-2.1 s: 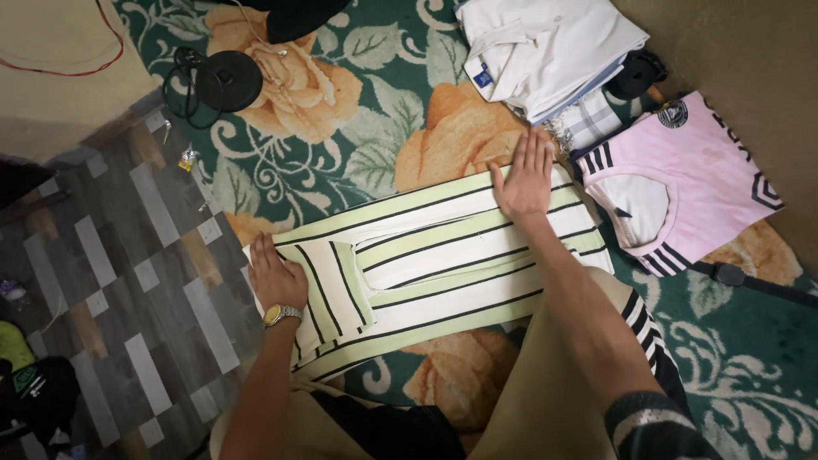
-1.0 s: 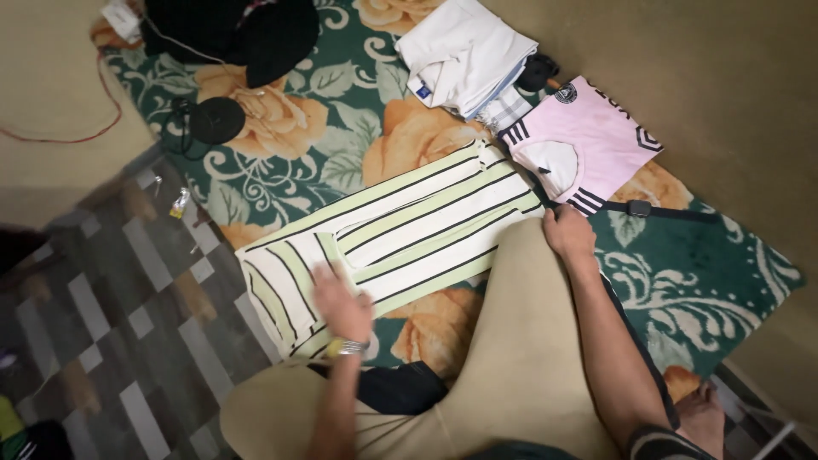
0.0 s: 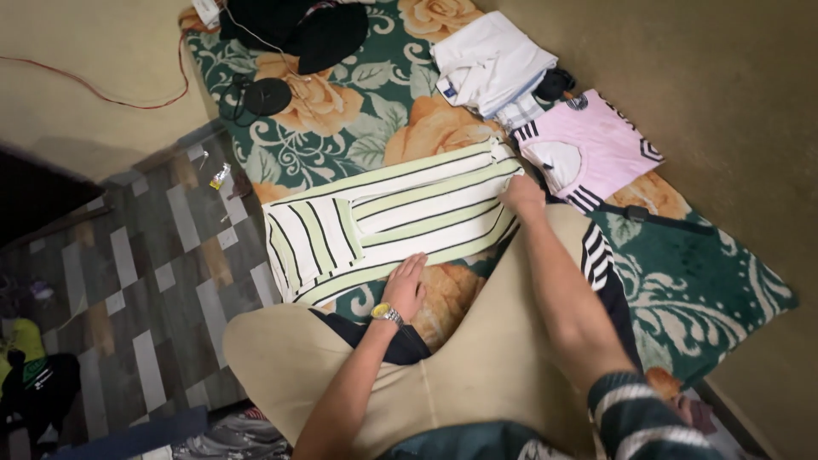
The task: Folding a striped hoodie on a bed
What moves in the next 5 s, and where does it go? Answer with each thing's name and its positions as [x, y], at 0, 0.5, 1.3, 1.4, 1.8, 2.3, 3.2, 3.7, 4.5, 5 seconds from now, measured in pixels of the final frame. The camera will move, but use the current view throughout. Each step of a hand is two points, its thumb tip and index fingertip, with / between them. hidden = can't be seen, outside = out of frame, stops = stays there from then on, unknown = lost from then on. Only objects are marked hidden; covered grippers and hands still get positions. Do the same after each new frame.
green and white striped hoodie: [390, 224] [388, 223] [379, 227] [377, 227] [376, 233] [358, 235] [353, 241] [360, 234] stops
left hand: [423, 286]/[426, 258] [423, 274]/[427, 265] [512, 145]/[482, 144] [510, 157]/[482, 148] [495, 150]/[480, 148] [409, 156]/[402, 153] [385, 171]/[382, 151] [404, 213]/[407, 206] [406, 221]/[401, 217] [416, 260]/[408, 261]
right hand: [501, 194]/[514, 185] [495, 193]/[508, 180] [492, 199]/[497, 191] [492, 199]/[497, 191] [491, 198]/[496, 190] [437, 228]/[432, 211] [399, 262]/[396, 255] [425, 232]/[408, 227] [407, 204]/[407, 201] [405, 207]/[404, 204]

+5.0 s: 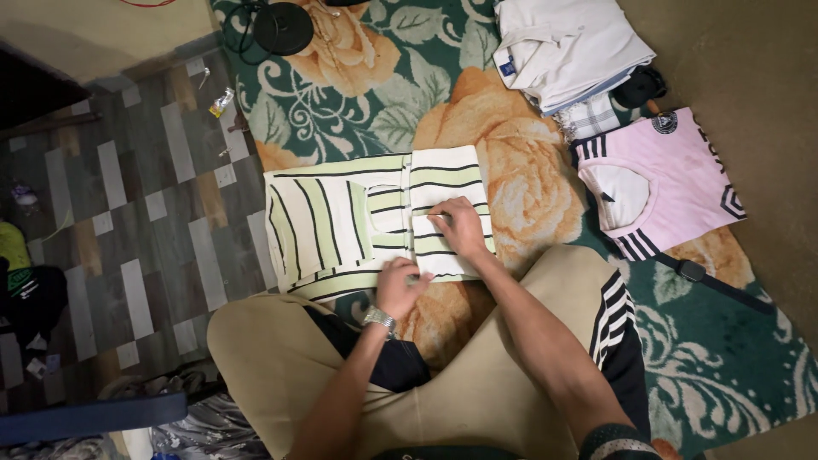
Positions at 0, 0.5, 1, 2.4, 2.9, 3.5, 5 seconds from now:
left hand: [431, 278]/[422, 275] [420, 279]/[416, 271] [426, 282]/[417, 281] [416, 286]/[415, 285] [419, 278]/[415, 277] [410, 274]/[406, 278] [406, 219]/[404, 223]
right hand: [430, 216]/[430, 213] [431, 208]/[432, 210] [435, 212]/[436, 212] [439, 258]/[436, 249] [471, 234]/[463, 228] [462, 245]/[455, 228] [419, 230]/[418, 227]

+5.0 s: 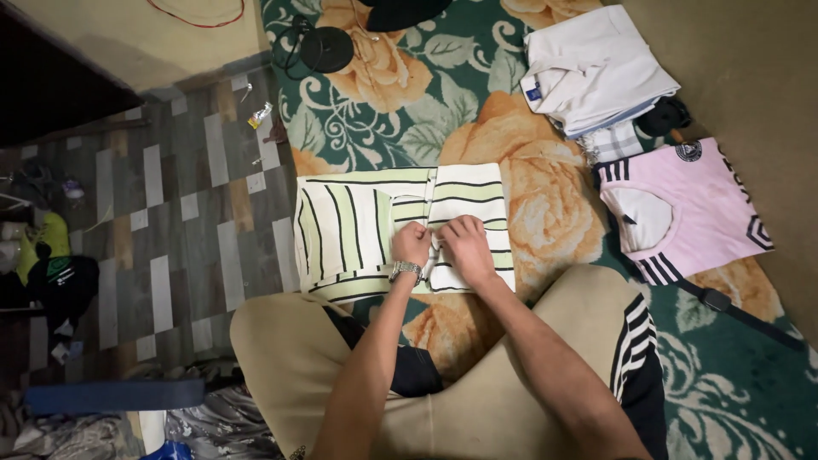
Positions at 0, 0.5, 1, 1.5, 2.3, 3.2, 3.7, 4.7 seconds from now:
left hand: [430, 230]/[427, 233] [432, 233]/[428, 237] [435, 170]/[433, 179] [438, 166]/[426, 147] [481, 260]/[468, 230] [476, 258]/[467, 226] [491, 277]/[485, 253] [513, 294]/[502, 277]
right hand: [443, 240]/[441, 237] [445, 239]/[449, 224] [444, 244]/[446, 226] [453, 231]/[450, 222] [465, 205]/[485, 176] [493, 172]/[490, 165] [513, 182]/[520, 174] [501, 208]/[507, 208]

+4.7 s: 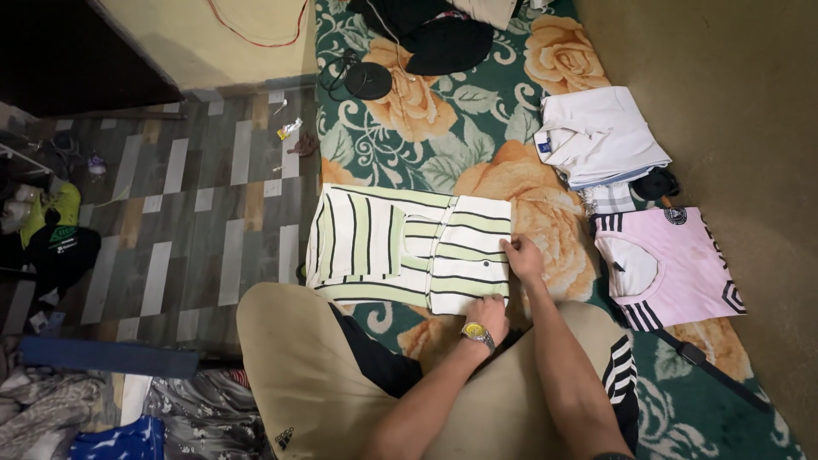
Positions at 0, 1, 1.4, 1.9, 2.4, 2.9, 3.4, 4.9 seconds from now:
green and white striped hoodie: [409, 250] [421, 255] [449, 268] [447, 264] [406, 259] [400, 258] stops
left hand: [504, 321]/[496, 304] [524, 325]/[519, 318] [543, 345]/[535, 343] [512, 335]/[504, 335] [428, 304]/[430, 313] [350, 307]/[346, 308] [351, 284]/[338, 280] [360, 280]/[352, 272]
right hand: [503, 240]/[508, 242] [525, 208]/[525, 214] [570, 221]/[571, 226] [567, 220]/[565, 232] [471, 182]/[474, 189] [373, 195]/[382, 206] [377, 202]/[374, 206] [356, 215]/[358, 193]

